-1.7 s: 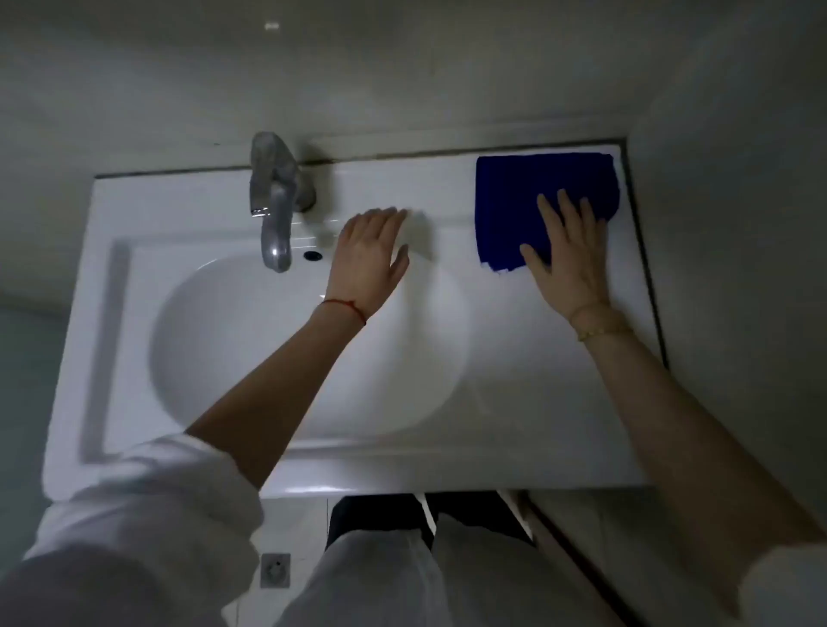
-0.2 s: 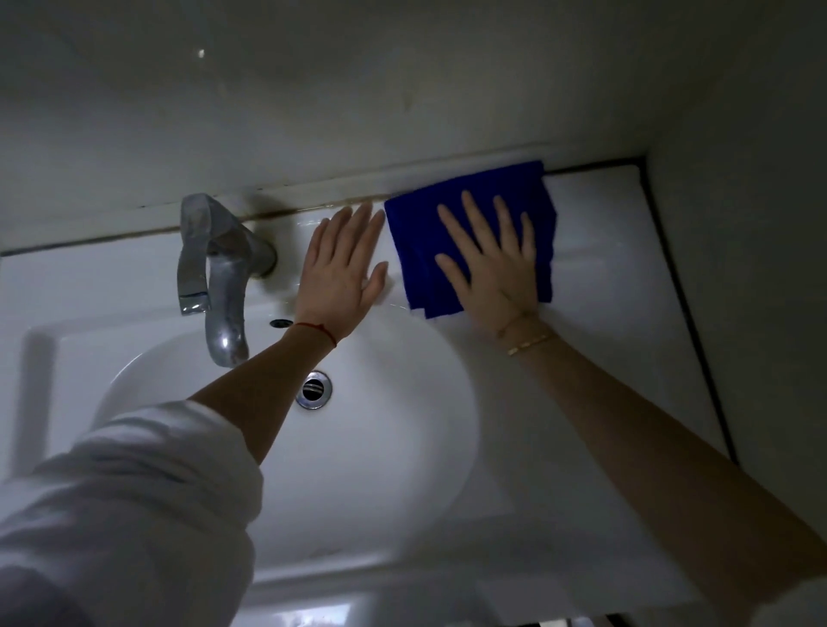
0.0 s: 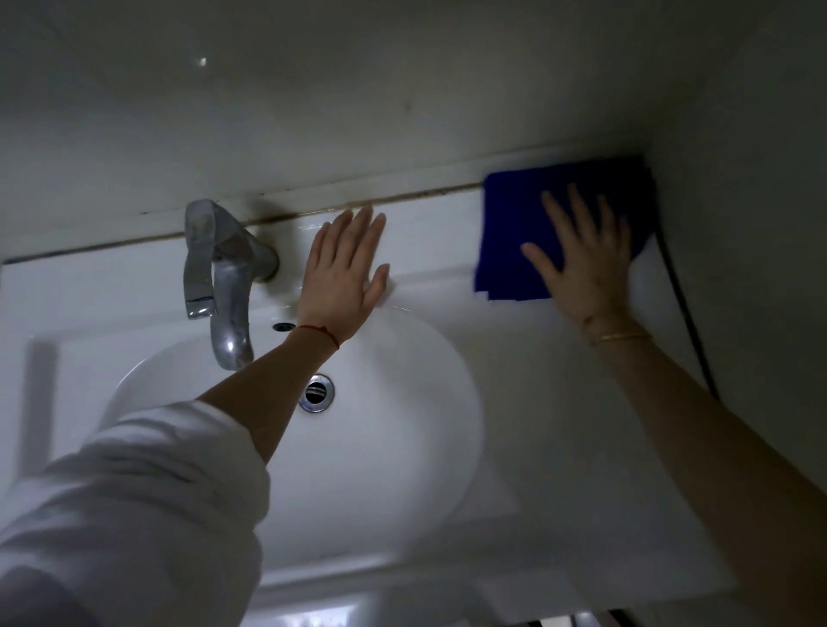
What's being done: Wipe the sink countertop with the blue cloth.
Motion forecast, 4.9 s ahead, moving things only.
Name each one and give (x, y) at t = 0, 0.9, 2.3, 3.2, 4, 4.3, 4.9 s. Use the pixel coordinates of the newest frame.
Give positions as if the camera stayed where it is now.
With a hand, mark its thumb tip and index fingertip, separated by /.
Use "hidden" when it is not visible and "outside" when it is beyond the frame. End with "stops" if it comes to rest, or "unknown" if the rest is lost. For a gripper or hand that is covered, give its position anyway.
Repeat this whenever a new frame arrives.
blue cloth: (563, 229) (604, 273) (577, 238) (622, 291) (654, 398) (627, 297) (611, 238)
left hand: (380, 261)/(374, 215) (493, 263)/(505, 206) stops
right hand: (528, 244)/(550, 198) (553, 281)/(605, 227) (548, 247)/(574, 207) (584, 303)/(638, 252) (616, 385)/(670, 343) (590, 295)/(631, 248) (595, 217)/(613, 185)

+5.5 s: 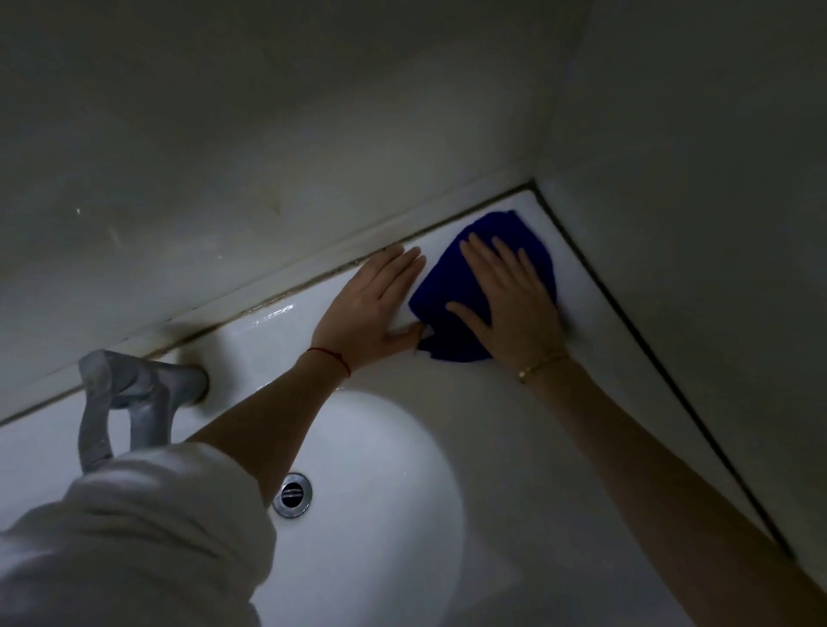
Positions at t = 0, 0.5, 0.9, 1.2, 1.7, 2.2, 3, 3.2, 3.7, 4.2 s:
blue cloth: (485, 287) (520, 265) (573, 340) (551, 309) (549, 307) (678, 513) (664, 499) (671, 508) (568, 339) (555, 313)
left hand: (428, 319)/(414, 258) (423, 316)/(414, 257) (423, 314)/(414, 257) (422, 315)/(413, 258) (422, 316)/(414, 258) (520, 432)/(523, 366) (522, 437)/(525, 370) (523, 439)/(528, 371) (415, 338)/(418, 280) (408, 328)/(408, 269)
right hand: (454, 297)/(472, 245) (487, 271)/(512, 219) (547, 353)/(575, 292) (526, 322)/(549, 262) (527, 322)/(548, 261) (637, 518)/(688, 460) (629, 504)/(686, 447) (639, 514)/(685, 454) (559, 350)/(569, 289) (541, 319)/(553, 267)

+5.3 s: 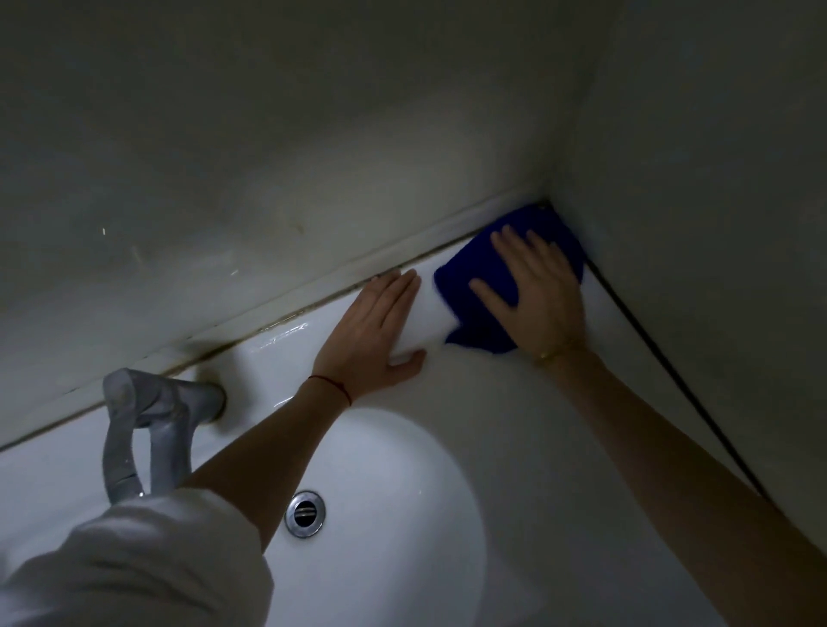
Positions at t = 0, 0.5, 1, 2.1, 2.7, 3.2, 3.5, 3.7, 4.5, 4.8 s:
blue cloth: (509, 275) (523, 265) (509, 270) (596, 369) (625, 415) (584, 360) (647, 452) (630, 431) (722, 577) (686, 527)
right hand: (478, 280)/(504, 236) (496, 256)/(521, 223) (475, 265)/(502, 231) (571, 382)/(592, 324) (592, 427)/(631, 367) (553, 348)/(589, 306) (616, 443)/(650, 394) (603, 419)/(633, 368) (703, 565)/(755, 523) (655, 512)/(706, 463)

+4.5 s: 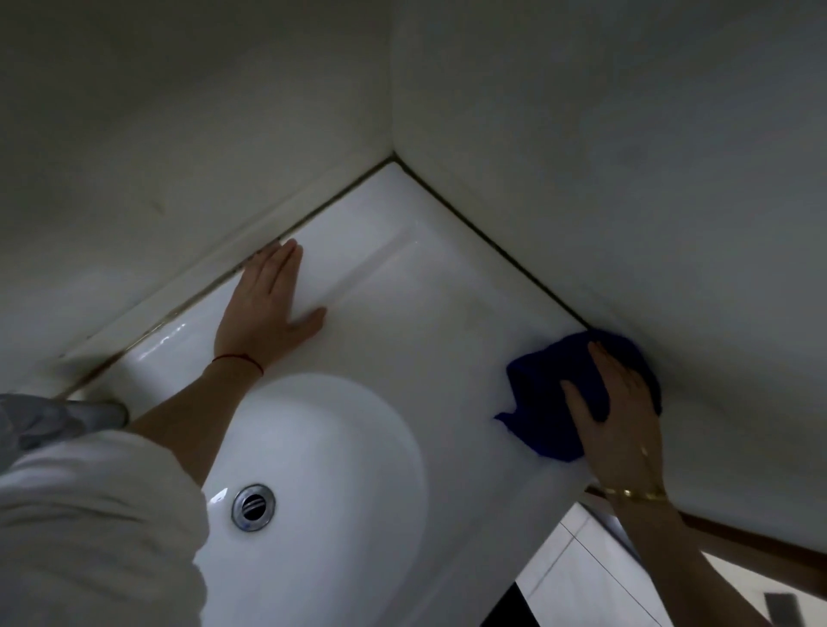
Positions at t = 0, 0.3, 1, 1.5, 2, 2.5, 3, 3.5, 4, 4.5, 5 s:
blue cloth: (580, 393) (554, 372) (472, 287) (412, 228) (397, 216) (379, 221) (422, 238) (436, 251) (491, 305) (562, 365) (519, 334)
right hand: (566, 389)/(592, 349) (533, 371)/(555, 321) (458, 294)/(460, 243) (394, 229)/(388, 192) (373, 206)/(384, 174) (349, 216)/(365, 178) (403, 250)/(406, 200) (422, 259)/(422, 209) (474, 308)/(474, 258) (541, 378)/(546, 320) (500, 338)/(505, 283)

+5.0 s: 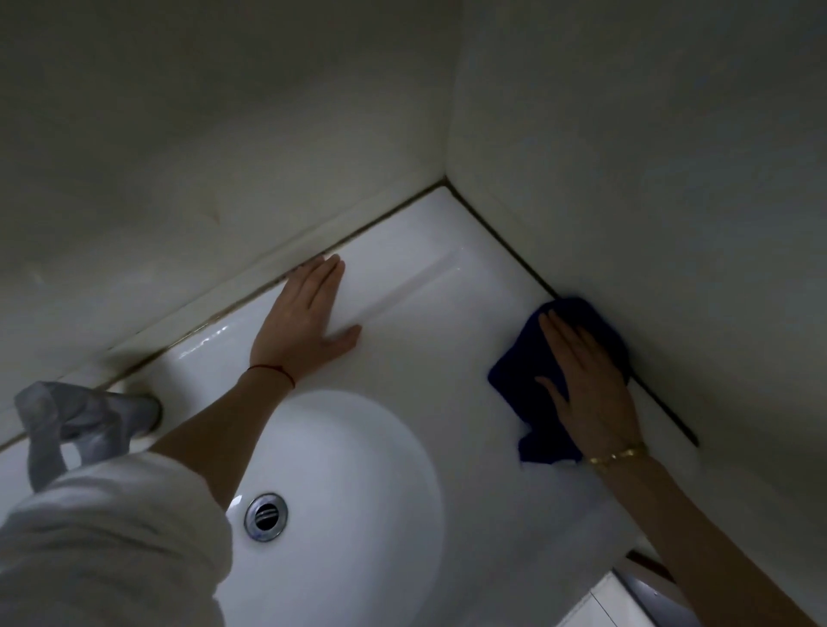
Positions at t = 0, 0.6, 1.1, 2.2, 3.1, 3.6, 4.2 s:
blue cloth: (558, 378) (463, 262) (411, 258) (441, 235) (498, 301) (554, 362) (579, 395)
right hand: (537, 379)/(548, 322) (447, 265)/(445, 219) (384, 253)/(390, 216) (414, 235)/(421, 197) (477, 307)/(481, 256) (534, 370)/(536, 314) (554, 401)/(562, 342)

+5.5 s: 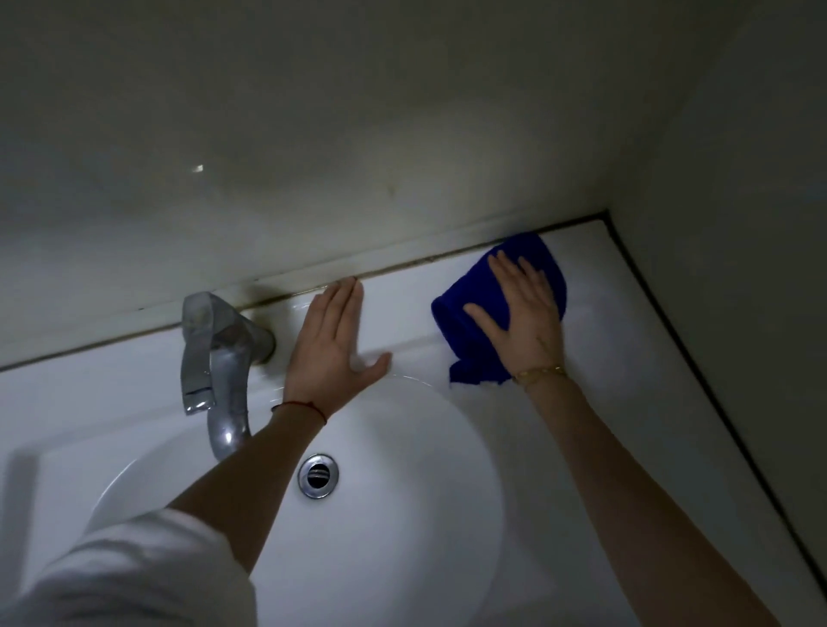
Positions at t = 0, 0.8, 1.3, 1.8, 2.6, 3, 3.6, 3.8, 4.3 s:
blue cloth: (499, 309) (441, 319) (448, 312) (545, 306) (540, 408) (514, 427) (556, 429) (544, 401) (544, 373)
left hand: (386, 350)/(351, 285) (390, 354)/(351, 288) (390, 352)/(352, 287) (385, 350)/(352, 287) (408, 338)/(388, 281) stops
right hand: (468, 303)/(496, 259) (421, 314)/(430, 278) (423, 299)/(442, 265) (531, 295)/(550, 263) (516, 404)/(536, 356) (490, 427)/(502, 376) (531, 424)/(549, 375) (511, 395)/(547, 351) (513, 367)/(547, 325)

